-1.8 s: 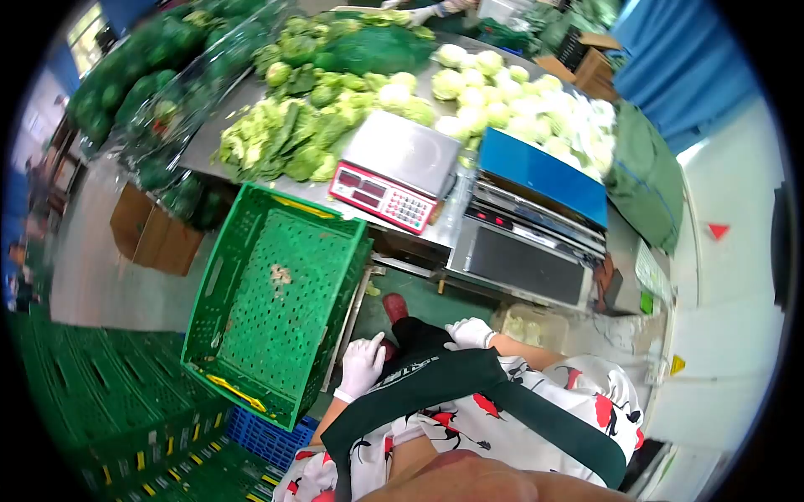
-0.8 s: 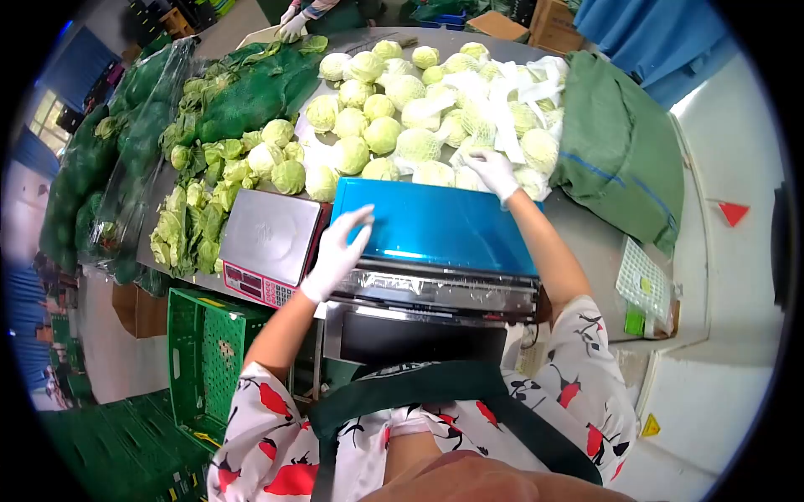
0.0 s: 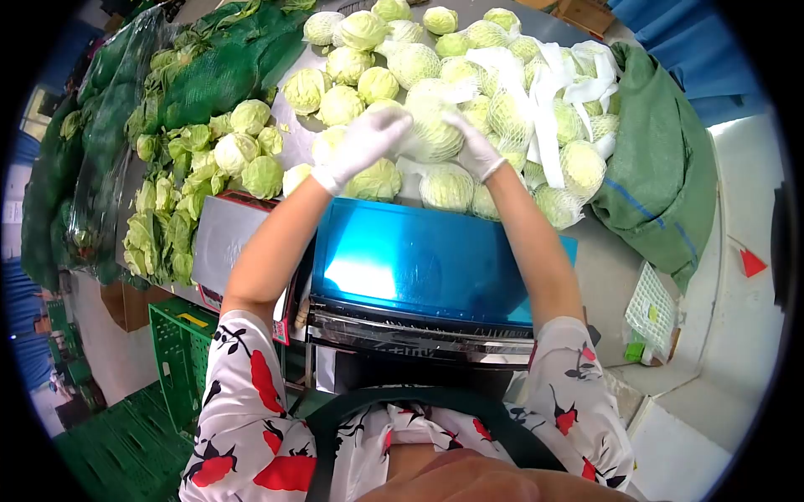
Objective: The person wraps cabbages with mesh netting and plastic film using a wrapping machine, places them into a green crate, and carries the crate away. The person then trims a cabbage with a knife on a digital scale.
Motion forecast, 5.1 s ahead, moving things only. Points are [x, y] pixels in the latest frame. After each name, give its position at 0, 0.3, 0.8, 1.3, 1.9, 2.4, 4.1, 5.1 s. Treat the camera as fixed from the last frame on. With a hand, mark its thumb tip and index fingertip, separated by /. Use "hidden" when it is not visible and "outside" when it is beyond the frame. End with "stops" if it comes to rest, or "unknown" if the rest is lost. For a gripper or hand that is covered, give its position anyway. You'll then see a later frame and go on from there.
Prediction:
cabbage in white mesh sleeve: [430, 132] [450, 220] [464, 297] [464, 297] [463, 298] [432, 402] [381, 429] [197, 374]
clear plastic wrapping film: [421, 336] [421, 336] [421, 336] [422, 347] [441, 333] [411, 373] [409, 342] [409, 342]
left hand: [407, 122]/[404, 117] [420, 227]/[420, 186] [404, 335]/[375, 286] [352, 342]/[357, 330] [430, 344]/[449, 272] [410, 436]/[409, 393] [363, 410]/[389, 417] [383, 229]/[383, 184]
right hand: [445, 116]/[429, 115] [478, 216]/[454, 182] [496, 323]/[525, 292] [494, 362]/[495, 352] [468, 348]/[493, 269] [440, 430]/[449, 392] [390, 429]/[391, 410] [489, 262]/[474, 255]

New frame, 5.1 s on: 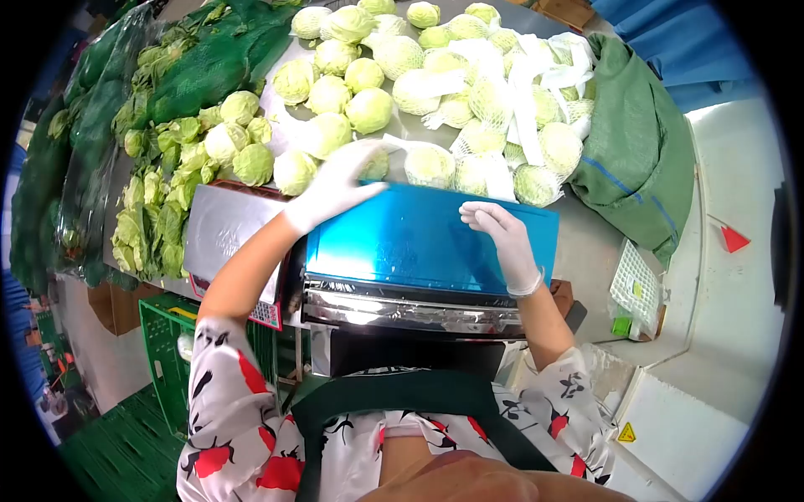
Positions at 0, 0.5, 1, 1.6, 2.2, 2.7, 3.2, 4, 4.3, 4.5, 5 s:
cabbage in white mesh sleeve: [428, 166] [427, 167] [237, 202] [199, 264] [224, 238] [221, 241] [216, 244] [210, 252] stops
cabbage in white mesh sleeve: [416, 92] [416, 92] [416, 92] [416, 92] [416, 92] [416, 92] [416, 92] [416, 92] [421, 89] [426, 88] [309, 122]
left hand: [376, 187]/[375, 144] [436, 168]/[430, 146] [228, 205]/[228, 185] [125, 292]/[125, 281] [228, 255]/[191, 229] [223, 238]/[203, 223] [200, 240]/[203, 227] [206, 248]/[194, 234] stops
right hand: [482, 213]/[466, 209] [499, 208]/[483, 207] [440, 215]/[423, 218] [294, 261]/[288, 262] [248, 240]/[254, 234] [285, 195]/[288, 197] [249, 227]/[258, 227] [409, 85]/[419, 93] [428, 74]/[431, 79] [442, 77]/[434, 81] [327, 93]/[311, 102]

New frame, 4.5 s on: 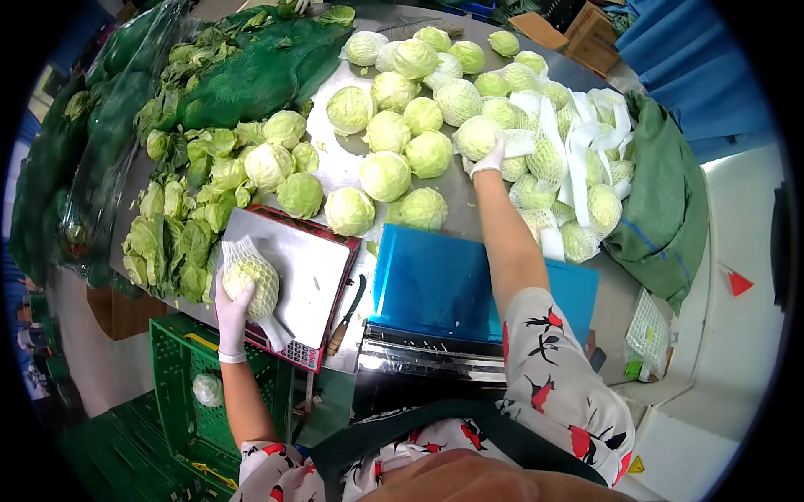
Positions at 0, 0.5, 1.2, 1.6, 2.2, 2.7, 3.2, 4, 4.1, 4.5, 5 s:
cabbage in white mesh sleeve: [250, 286] [250, 286] [161, 328] [229, 286] stops
cabbage in white mesh sleeve: [479, 138] [390, 171] [284, 287] [271, 281] [484, 325] [525, 346] [525, 346] [482, 430] [464, 446] [445, 426] [436, 424]
clear plastic wrapping film: [433, 355] [433, 355] [433, 355] [433, 355] [433, 355] [464, 355] [482, 427] [464, 399] [459, 406] [463, 363] [463, 363]
left hand: [251, 282]/[233, 261] [253, 286]/[227, 262] [143, 332]/[150, 310] [232, 285]/[213, 267] [471, 344]/[454, 291] [399, 371]/[383, 339] [413, 473]/[424, 455] [476, 451]/[469, 414] [461, 459]/[456, 429] [422, 443]/[428, 430] [395, 437]/[403, 435]
right hand: [497, 130]/[485, 130] [414, 144]/[388, 147] [289, 253]/[320, 226] [273, 299]/[283, 239] [490, 333]/[498, 286] [540, 370]/[569, 361] [567, 464]/[564, 457] [502, 435]/[494, 407] [485, 443]/[475, 424] [475, 433]/[463, 424] [472, 434]/[469, 436]

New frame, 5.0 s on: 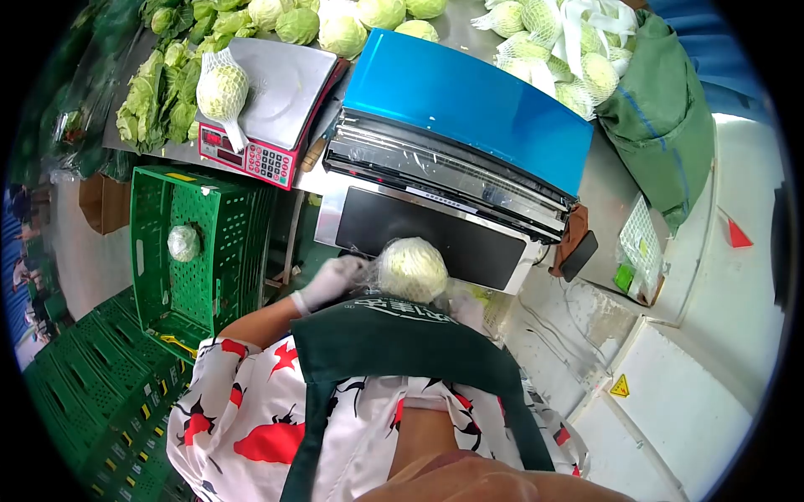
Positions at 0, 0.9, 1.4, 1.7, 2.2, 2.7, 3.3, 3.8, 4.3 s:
cabbage in white mesh sleeve: [222, 92] [222, 92] [222, 92] [224, 80] [374, 64] [456, 98] [456, 98] [463, 90] [450, 121]
cabbage in white mesh sleeve: [412, 270] [317, 250] [201, 277] stops
cabbage in white mesh sleeve: [540, 20] [540, 20] [540, 20] [540, 13] [516, 88] [514, 129] [514, 131] [521, 124] [517, 144]
clear plastic wrapping film: [446, 169] [446, 169] [446, 169] [446, 169] [446, 169] [446, 169] [456, 186] [468, 149] [467, 170]
left hand: [363, 265]/[372, 266] [283, 217]/[328, 222] [172, 202]/[150, 197] [233, 87]/[191, 66] [374, 65]/[353, 35] [430, 101]/[409, 55] [363, 168]/[375, 163] [436, 116]/[460, 32] [443, 132]/[438, 105]
right hand: [451, 288]/[448, 293] [496, 170]/[500, 152] [521, 18]/outside [525, 17]/outside [522, 85]/[535, 62] [533, 141]/[559, 120] [538, 230]/[531, 223] [525, 165]/[560, 103] [525, 168]/[518, 148]

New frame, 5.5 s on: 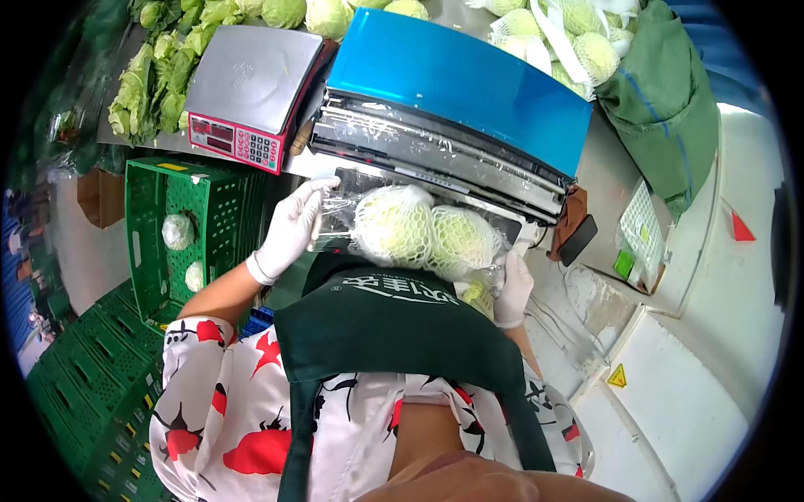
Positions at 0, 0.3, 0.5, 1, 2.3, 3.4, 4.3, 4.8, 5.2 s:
cabbage in white mesh sleeve: [393, 225] [378, 256] [393, 260] [344, 264] hidden hidden [196, 195] stops
cabbage in white mesh sleeve: [459, 241] [431, 270] [447, 276] [388, 272] hidden hidden hidden hidden hidden
cabbage in white mesh sleeve: outside outside outside outside outside outside [216, 68] [246, 46] [437, 72]
cabbage in white mesh sleeve: [519, 26] [519, 26] [519, 26] [519, 26] [519, 26] [519, 26] [514, 19] outside [495, 101]
left hand: [323, 200]/[338, 192] [357, 260]/[361, 259] [381, 245]/[390, 244] [319, 194]/[360, 212] [249, 24]/[245, 10] outside [181, 77]/[155, 76] [257, 46]/[234, 33] [449, 96]/[406, 40]
right hand: [503, 259]/[493, 269] [431, 275]/[437, 281] [419, 263]/[426, 267] [421, 243]/[407, 213] [520, 35]/[522, 36] [575, 32]/[587, 25] [504, 7]/[515, 5] [528, 7]/outside [480, 132]/[521, 70]

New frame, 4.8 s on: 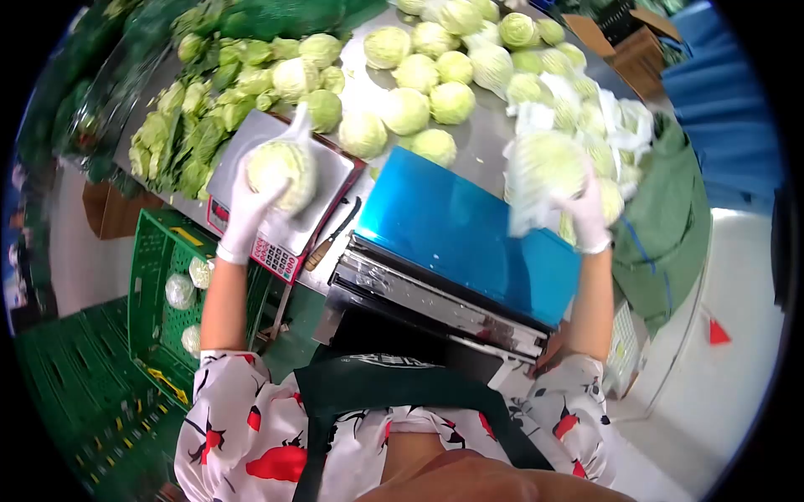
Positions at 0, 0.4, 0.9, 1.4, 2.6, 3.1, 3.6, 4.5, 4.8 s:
cabbage in white mesh sleeve: [280, 174] [455, 250] [451, 251] [451, 251] [426, 339] [402, 359] [400, 360] [361, 415] [258, 334]
cabbage in white mesh sleeve: [549, 168] [500, 276] [504, 272] [504, 272] [473, 359] [441, 371] [448, 370] [418, 402] [315, 359]
clear plastic wrapping film: [433, 305] [433, 305] [433, 305] [442, 320] [448, 318] [443, 302] stops
left hand: [292, 182]/[270, 150] [461, 277]/[434, 213] [377, 256]/[365, 220] [373, 305]/[384, 298] [411, 352]/[417, 323] [391, 358]/[392, 364] [351, 341]/[361, 329] [374, 378]/[403, 391] [220, 366]/[241, 325]
right hand: [554, 194]/[567, 151] [481, 304]/[530, 252] [529, 323]/[564, 317] [504, 356]/[503, 346] [470, 383]/[470, 367] [464, 368]/[444, 362] [488, 383]/[477, 391] [461, 385]/[430, 361] [333, 356]/[325, 322]

